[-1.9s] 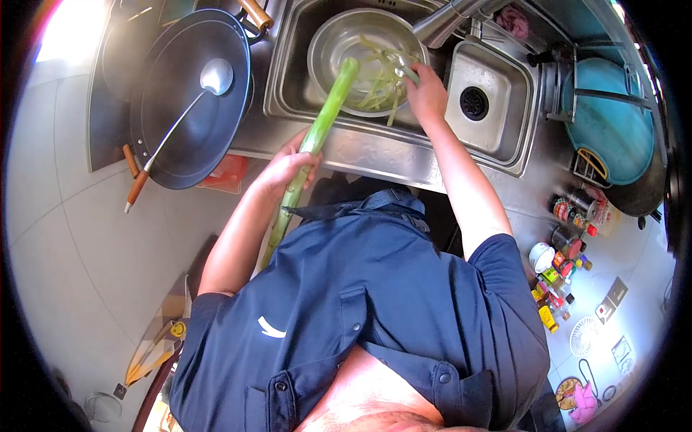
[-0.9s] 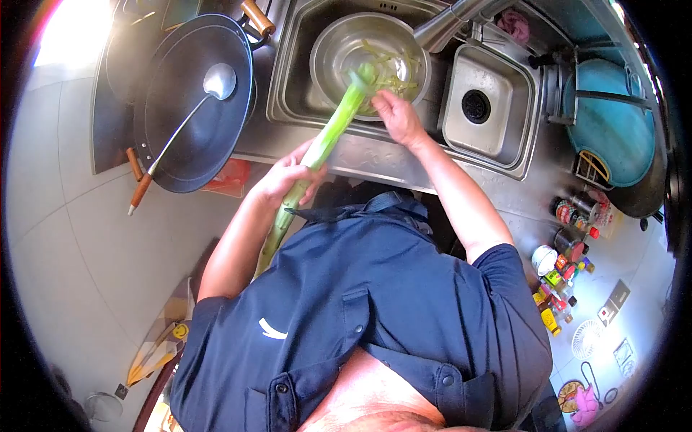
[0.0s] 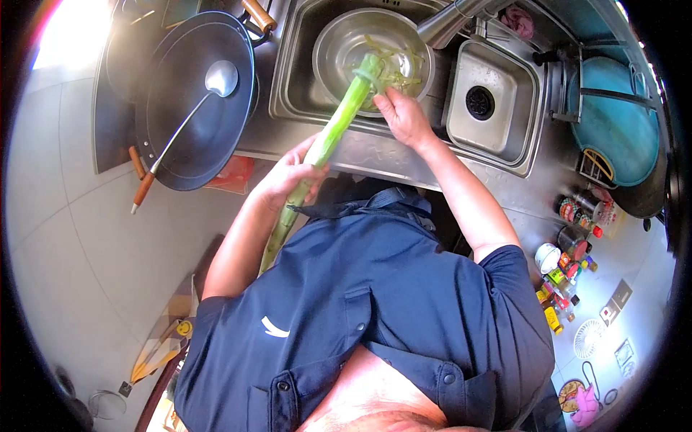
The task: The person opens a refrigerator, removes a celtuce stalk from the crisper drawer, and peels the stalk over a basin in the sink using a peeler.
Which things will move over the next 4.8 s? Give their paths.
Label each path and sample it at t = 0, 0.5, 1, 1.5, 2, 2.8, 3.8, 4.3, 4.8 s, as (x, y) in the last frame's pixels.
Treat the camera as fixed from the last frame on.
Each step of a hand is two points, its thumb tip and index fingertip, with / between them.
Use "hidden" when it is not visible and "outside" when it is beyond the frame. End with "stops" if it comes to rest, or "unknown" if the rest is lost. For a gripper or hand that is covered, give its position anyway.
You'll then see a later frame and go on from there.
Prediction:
pale green vegetable peeler: (371, 81) (411, 73) (370, 81) (395, 75) (416, 71) (376, 82) (405, 75) (406, 76) (370, 89)
left hand: (321, 177)/(331, 134) (313, 188)/(328, 144) (317, 180)/(327, 135) (317, 181)/(324, 139) (311, 185)/(318, 143) (310, 173)/(315, 132) (302, 171)/(316, 129) (296, 166)/(313, 127) (309, 168)/(315, 126)
right hand: (376, 97)/(381, 98) (410, 82)/(414, 86) (378, 95)/(380, 88) (400, 85)/(404, 87) (413, 82)/(420, 85) (384, 96)/(391, 96) (405, 81)/(412, 88) (408, 84)/(415, 91) (375, 100)/(383, 98)

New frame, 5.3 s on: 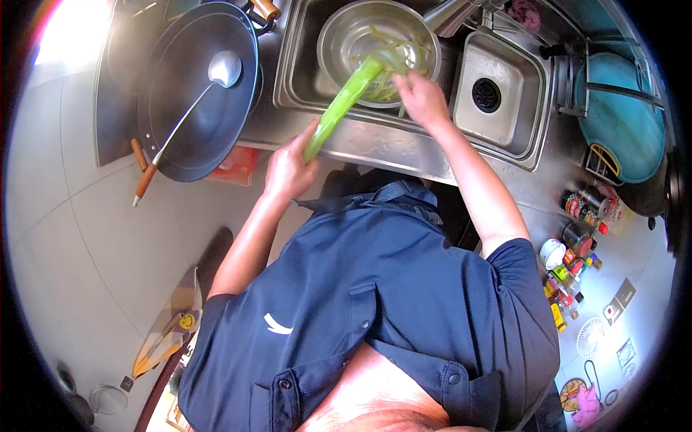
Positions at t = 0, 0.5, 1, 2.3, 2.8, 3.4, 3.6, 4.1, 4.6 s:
long green celtuce stalk: (318, 140) (315, 143) (319, 140) (315, 138) (318, 132) (325, 132) (320, 137) (330, 135) (322, 127)
pale green vegetable peeler: (395, 64) (398, 62) (347, 106) (411, 61) (398, 67) (420, 53) (420, 51) (402, 64) (426, 66)
left hand: (311, 160)/(317, 118) (318, 167)/(321, 125) (321, 157)/(318, 118) (320, 156)/(318, 123) (331, 138)/(329, 116) (332, 148)/(329, 125) (331, 144)/(330, 126) (342, 139)/(338, 125) (332, 121)/(334, 116)
right hand: (396, 79)/(403, 81) (394, 75)/(399, 77) (357, 113)/(369, 107) (414, 65)/(411, 74) (392, 77)/(399, 81) (418, 60)/(424, 67) (414, 59)/(414, 68) (384, 64)/(382, 69) (403, 68)/(404, 70)

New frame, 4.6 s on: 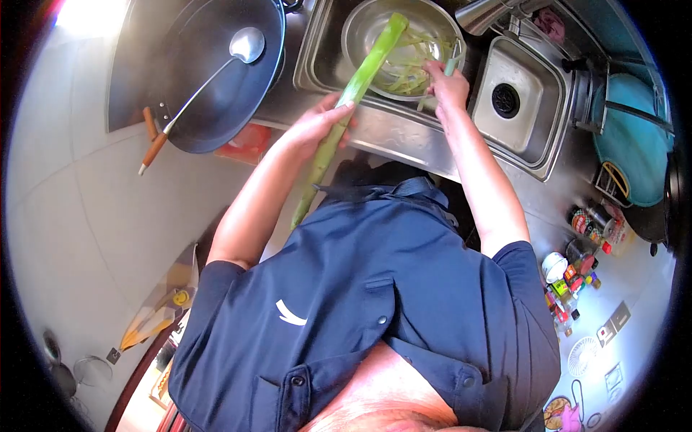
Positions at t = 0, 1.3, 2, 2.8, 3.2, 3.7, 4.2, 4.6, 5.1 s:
long green celtuce stalk: (343, 110) (353, 127) (338, 121) (341, 122) (336, 126) (342, 119) (334, 126) (333, 132) (336, 126)
pale green vegetable peeler: (451, 63) (435, 63) (403, 64) (383, 71) (443, 53) (375, 81) (407, 67) (409, 60) (399, 72)
left hand: (354, 105)/(355, 101) (361, 110)/(368, 111) (342, 120)/(353, 114) (343, 121)/(354, 114) (336, 127)/(348, 125) (338, 124)/(350, 119) (333, 131)/(342, 118) (333, 138)/(341, 122) (330, 127)/(345, 127)
right hand: (427, 63)/(428, 65) (422, 71)/(427, 67) (403, 79)/(407, 85) (390, 87)/(393, 84) (443, 61)/(448, 66) (391, 92)/(396, 85) (404, 83)/(409, 85) (414, 75)/(417, 76) (398, 90)/(405, 88)

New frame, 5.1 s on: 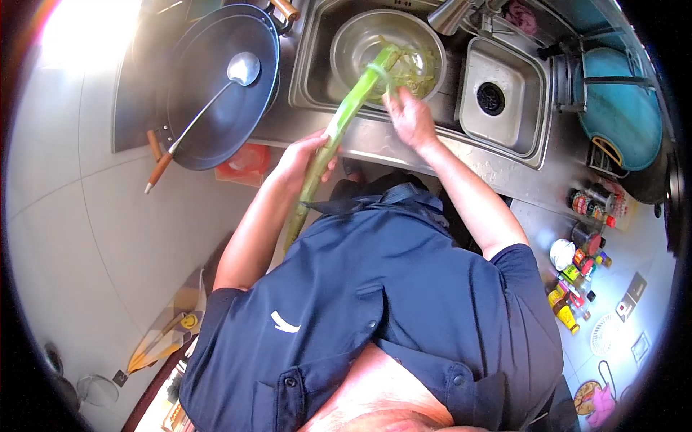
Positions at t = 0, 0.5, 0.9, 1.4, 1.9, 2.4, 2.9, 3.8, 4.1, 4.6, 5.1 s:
long green celtuce stalk: (332, 134) (333, 132) (324, 138) (324, 147) (317, 141) (311, 145) (306, 149) (305, 157) (309, 155) (318, 152) (317, 150)
pale green vegetable peeler: (385, 79) (350, 104) (420, 54) (384, 69) (412, 88) (397, 94) (383, 89) (398, 64) (412, 56) (357, 91) (412, 59)
left hand: (327, 134)/(341, 134) (327, 126)/(341, 135) (316, 140)/(333, 137) (318, 143)/(335, 140) (307, 147)/(325, 139) (301, 153)/(317, 152) (295, 161)/(310, 154) (297, 162)/(312, 156) (300, 158)/(316, 154) (308, 155)/(324, 153) (308, 162)/(320, 152)
right hand: (386, 95)/(392, 94) (362, 115)/(368, 113) (414, 64)/(423, 69) (385, 85)/(393, 89) (400, 100)/(417, 98) (387, 112)/(393, 104) (378, 102)/(383, 92) (403, 68)/(408, 59) (408, 64)/(415, 57) (369, 103)/(374, 93) (408, 66)/(418, 64)

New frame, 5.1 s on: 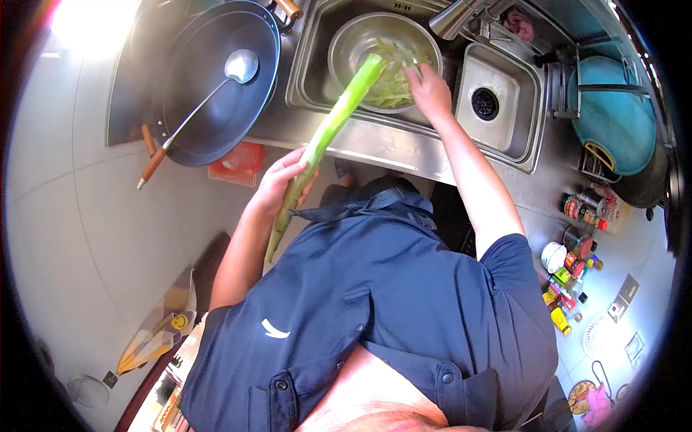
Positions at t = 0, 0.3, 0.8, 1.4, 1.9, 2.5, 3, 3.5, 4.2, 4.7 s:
pale green vegetable peeler: (411, 63) (412, 66) (411, 65) (414, 66) (418, 67) (422, 70) (417, 68) (395, 63) (410, 58) (375, 65)
left hand: (305, 161)/(318, 151) (308, 158)/(317, 142) (310, 159)/(315, 141) (309, 162)/(314, 145) (309, 162)/(315, 145) (310, 160)/(315, 144) (310, 156)/(319, 141) (310, 156)/(318, 141) (310, 160)/(318, 144) (317, 157)/(317, 133)
right hand: (407, 69)/(417, 67) (408, 74)/(419, 70) (403, 72)/(410, 68) (421, 74)/(420, 62) (424, 79)/(421, 63) (424, 77)/(428, 66) (409, 76)/(410, 75) (397, 79)/(398, 78) (408, 68)/(409, 75) (385, 83)/(385, 81)

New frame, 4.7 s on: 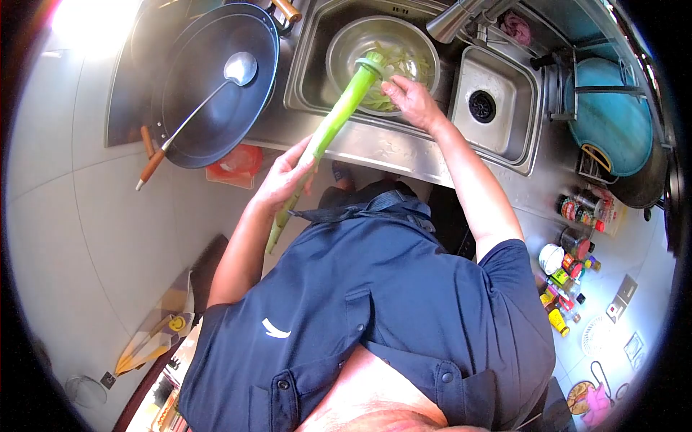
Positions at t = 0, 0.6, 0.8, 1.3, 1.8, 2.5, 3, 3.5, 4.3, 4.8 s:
pale green vegetable peeler: (373, 68) (393, 66) (373, 71) (411, 63) (369, 67) (414, 57) (403, 70) (339, 125) (352, 84) (415, 54)
left hand: (315, 159)/(315, 136) (313, 161)/(311, 138) (313, 162)/(311, 137) (310, 163)/(311, 139) (309, 161)/(311, 138) (305, 158)/(311, 143) (307, 129)/(326, 148) (324, 122)/(341, 144) (319, 127)/(336, 118) (315, 131)/(335, 130)
right hand: (383, 86)/(383, 85) (398, 77)/(397, 85) (385, 88)/(384, 90) (411, 71)/(410, 83) (382, 84)/(386, 92) (411, 68)/(406, 78) (398, 81)/(398, 90) (347, 134)/(351, 128) (364, 92)/(371, 92) (411, 62)/(415, 70)

